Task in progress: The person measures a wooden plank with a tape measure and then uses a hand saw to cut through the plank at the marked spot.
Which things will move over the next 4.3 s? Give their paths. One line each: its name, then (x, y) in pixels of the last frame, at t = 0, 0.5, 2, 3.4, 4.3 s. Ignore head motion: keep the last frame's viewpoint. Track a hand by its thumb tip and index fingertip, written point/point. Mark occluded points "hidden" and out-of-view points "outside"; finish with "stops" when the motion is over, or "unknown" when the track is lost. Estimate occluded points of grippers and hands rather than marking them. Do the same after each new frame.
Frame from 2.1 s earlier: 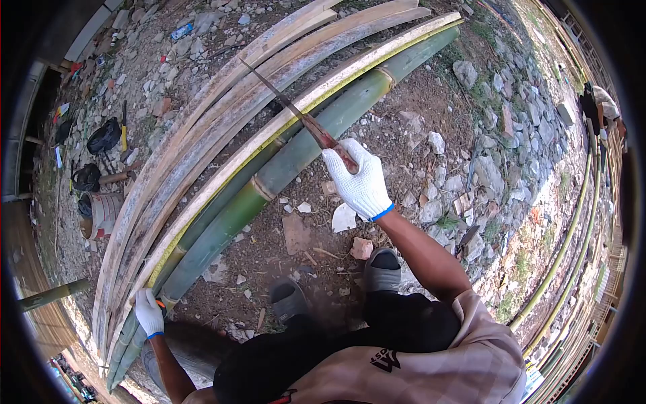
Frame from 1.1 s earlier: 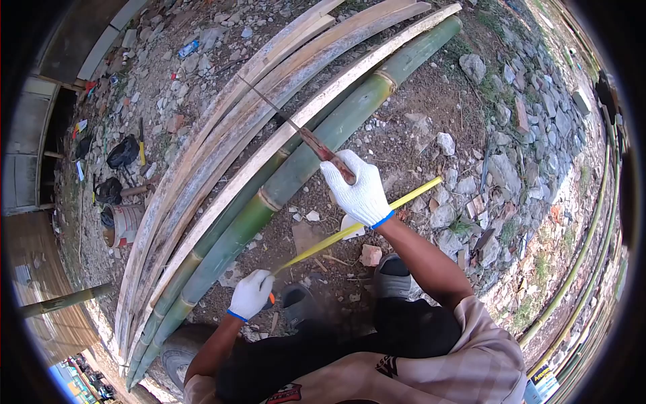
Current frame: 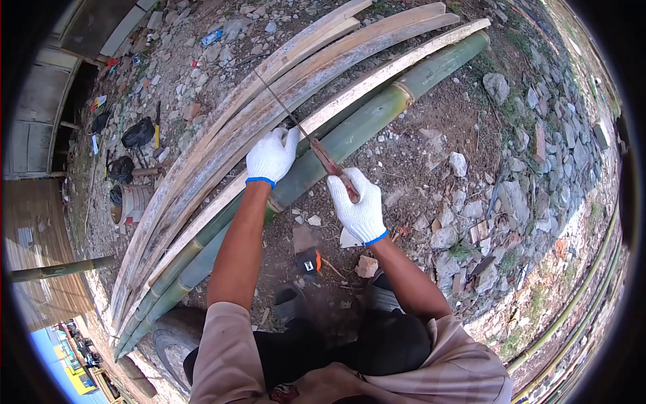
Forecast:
hand saw with wooden handle: (311, 141) (330, 170) (322, 174) (333, 189) (340, 198)
long pale wooden plank: (301, 130) (298, 128) (290, 136) (287, 134) (284, 131)
left hand: (297, 130)/(285, 135) (293, 127)/(282, 136) (283, 130)/(268, 152) (280, 127)/(266, 145) (279, 125)/(263, 143)
right hand: (331, 180)/(338, 179) (349, 213)/(353, 208) (338, 223)/(345, 218) (352, 243)/(359, 242) (356, 248)/(361, 242)

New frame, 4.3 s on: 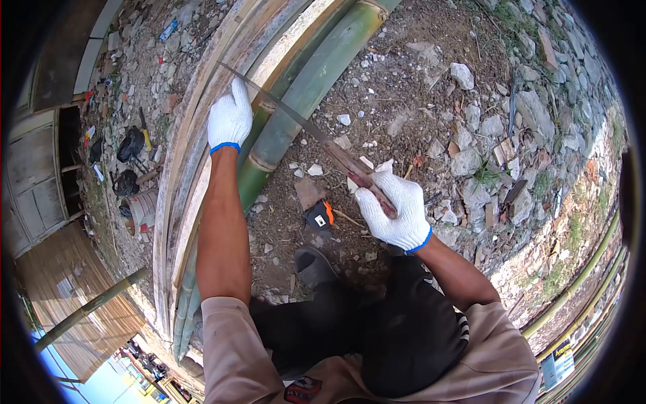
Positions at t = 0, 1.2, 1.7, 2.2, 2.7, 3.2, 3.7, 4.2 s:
hand saw with wooden handle: (319, 136) (261, 101) (270, 106) (280, 111) (289, 113) (254, 89) (289, 123) (313, 144)
long pale wooden plank: (251, 86) (252, 92) (251, 89) (249, 86) (248, 85) (259, 85) (249, 94) (264, 104)
left hand: (241, 82)/(236, 106) (238, 80)/(239, 107) (235, 79)/(237, 104) (236, 78)/(235, 104) (232, 75)/(232, 100) (252, 88)/(244, 101) (261, 100)/(241, 101) (280, 113)/(260, 113)
right hand: (353, 192)/(359, 183) (297, 149)/(310, 143) (312, 155)/(322, 149) (311, 157)/(325, 153) (322, 161)/(325, 149) (285, 128)/(298, 106) (324, 176)/(324, 134) (355, 206)/(357, 162)

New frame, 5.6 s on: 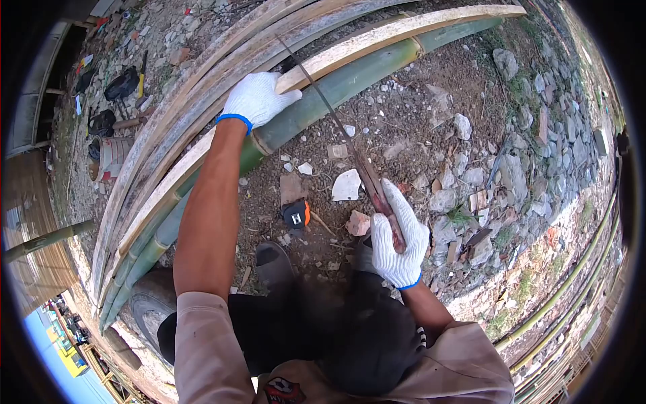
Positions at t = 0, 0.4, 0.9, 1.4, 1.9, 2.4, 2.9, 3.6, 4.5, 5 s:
hand saw with wooden handle: (350, 144) (353, 154) (360, 160) (353, 149) (348, 143) (334, 117) (315, 75) (344, 130) (325, 98) (331, 115)
long pale wooden plank: (289, 81) (285, 80) (284, 80) (287, 81) (298, 101) (294, 96) (300, 96) (303, 89) (311, 93) (309, 93)
left hand: (301, 95)/(281, 91) (298, 92)/(276, 86) (300, 96)/(272, 88) (301, 99)/(277, 92) (311, 117)/(288, 108) (307, 104)/(283, 93) (313, 107)/(281, 99) (303, 74)/(281, 84) (306, 85)/(284, 100) (296, 85)/(283, 101)
right hand: (370, 211)/(385, 177) (366, 208)/(383, 172) (374, 224)/(392, 185) (362, 214)/(382, 174) (360, 206)/(376, 167) (345, 178)/(362, 142) (336, 109)/(348, 86) (368, 190)/(379, 153) (346, 142)/(354, 113) (357, 165)/(365, 132)

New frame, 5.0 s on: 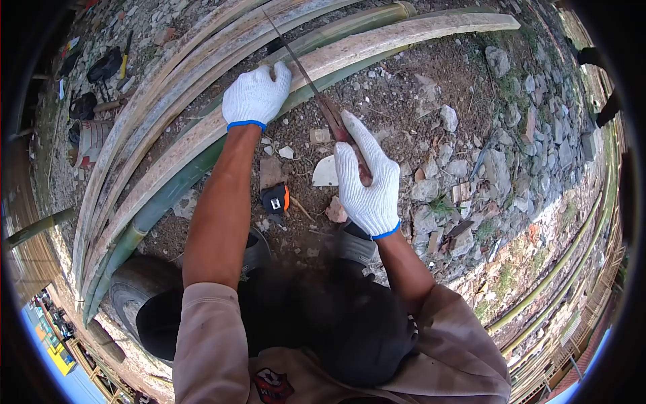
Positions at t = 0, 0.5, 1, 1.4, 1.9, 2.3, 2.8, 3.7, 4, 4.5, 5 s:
hand saw with wooden handle: (318, 96) (329, 114) (334, 121) (318, 93) (319, 96) (300, 66) (310, 80) (304, 66) (334, 116) (330, 111) (302, 65)
left hand: (282, 65)/(267, 82) (285, 66)/(269, 84) (284, 66)/(270, 84) (285, 65)/(270, 83) (282, 66)/(268, 82) (281, 67)/(268, 85) (280, 67)/(267, 83) (280, 66)/(267, 82) (277, 61)/(266, 78) (279, 65)/(268, 84) (289, 86)/(266, 67)
right hand: (342, 149)/(352, 116) (353, 164)/(361, 131) (362, 175)/(367, 142) (344, 139)/(351, 111) (348, 145)/(353, 117) (324, 102)/(330, 82) (334, 123)/(341, 100) (323, 108)/(329, 90) (360, 165)/(367, 133) (350, 159)/(359, 129) (316, 113)/(328, 81)

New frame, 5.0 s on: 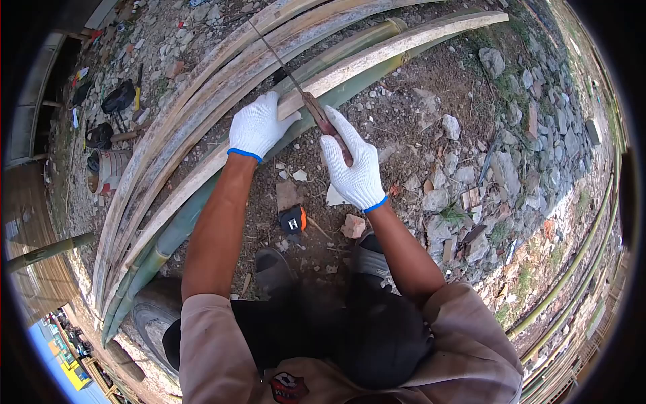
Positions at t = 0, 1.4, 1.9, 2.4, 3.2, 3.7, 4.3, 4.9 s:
hand saw with wooden handle: (304, 95) (313, 108) (315, 112) (310, 99) (337, 142) (286, 67) (284, 54) (326, 112)
long pale wooden plank: (290, 103) (288, 103) (285, 99) (282, 94) (278, 92) (271, 87) (274, 76) (297, 100)
left hand: (296, 114)/(274, 97) (294, 112)/(274, 97) (290, 110)/(272, 97) (287, 106)/(269, 93) (285, 100)/(267, 92) (286, 106)/(255, 116) (272, 75)/(256, 89) (292, 93)/(273, 109)
right hand: (322, 138)/(329, 108) (333, 149)/(341, 124) (337, 156)/(342, 129) (330, 139)/(335, 115) (361, 194)/(367, 159) (313, 127)/(322, 90) (316, 96)/(322, 69) (352, 160)/(357, 131)

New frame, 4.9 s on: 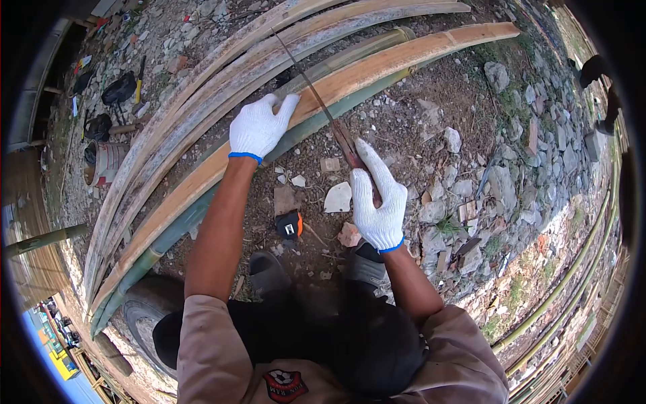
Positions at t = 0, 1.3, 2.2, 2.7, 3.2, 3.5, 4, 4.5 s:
hand saw with wooden handle: (332, 121) (323, 122) (324, 124) (342, 152) (349, 166) (331, 134) (346, 159) (349, 169)
right hand: (356, 171)/(362, 142) (343, 166)/(349, 138) (343, 168)/(349, 141) (356, 206)/(363, 175) (363, 219)/(371, 188) (346, 187)/(351, 156) (360, 208)/(368, 178) (362, 207)/(369, 179)

